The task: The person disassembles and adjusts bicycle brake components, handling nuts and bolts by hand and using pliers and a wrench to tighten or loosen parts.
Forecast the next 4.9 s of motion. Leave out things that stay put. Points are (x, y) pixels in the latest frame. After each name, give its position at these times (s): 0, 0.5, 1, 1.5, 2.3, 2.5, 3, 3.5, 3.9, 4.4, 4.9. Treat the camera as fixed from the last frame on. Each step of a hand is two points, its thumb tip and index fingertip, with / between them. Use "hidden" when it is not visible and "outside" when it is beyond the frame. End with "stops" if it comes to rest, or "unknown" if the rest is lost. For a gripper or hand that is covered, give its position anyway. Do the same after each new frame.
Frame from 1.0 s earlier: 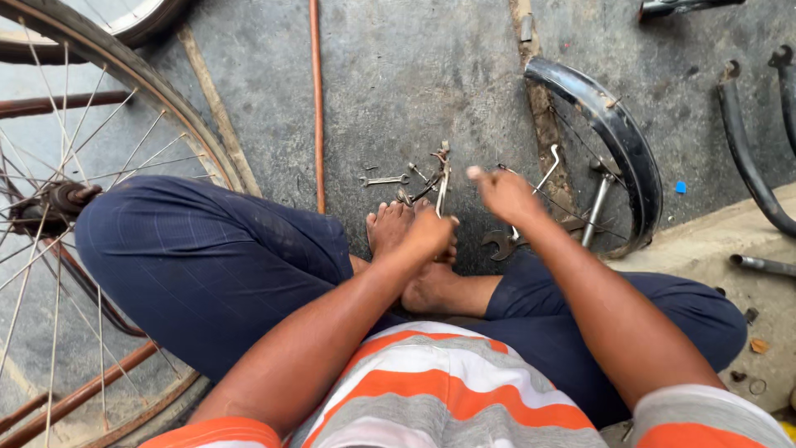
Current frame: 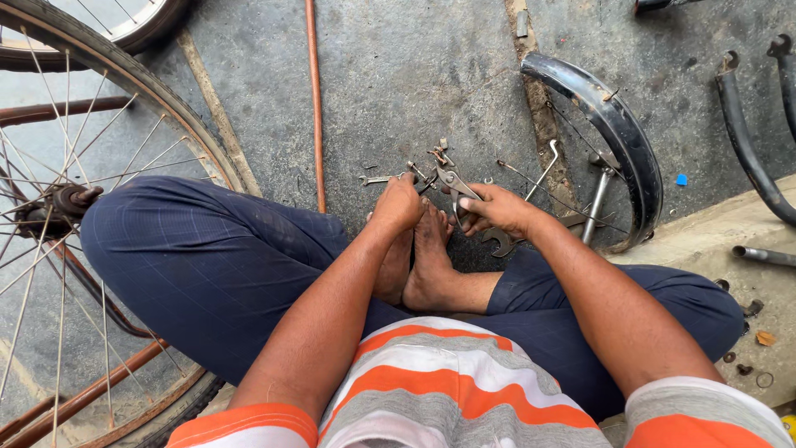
silver pliers: (461, 190) (454, 171) (447, 177) (488, 179) (467, 202) (469, 203) (478, 201) (504, 204) (523, 207) (508, 197) (545, 220)
black brake caliper: (424, 180) (422, 175) (429, 176) (432, 176) (438, 177) (435, 177) (415, 211) stops
left hand: (424, 200)/(409, 176) (420, 197)/(410, 171) (424, 197)/(408, 173) (437, 189)/(427, 166) (435, 185)/(427, 187) (434, 184)/(424, 184) (439, 145)/(417, 120) (404, 242)/(548, 157) (329, 268)/(613, 215) (330, 188)/(577, 139) (436, 145)/(435, 148)
right hand: (462, 202)/(450, 195) (450, 190)/(448, 198) (458, 192)/(466, 187) (480, 187)/(486, 204) (463, 215)/(472, 219) (468, 212)/(472, 229) (489, 207)/(475, 218) (533, 221)/(531, 227) (529, 216)/(531, 205) (511, 206)/(518, 199) (555, 245)/(579, 228)

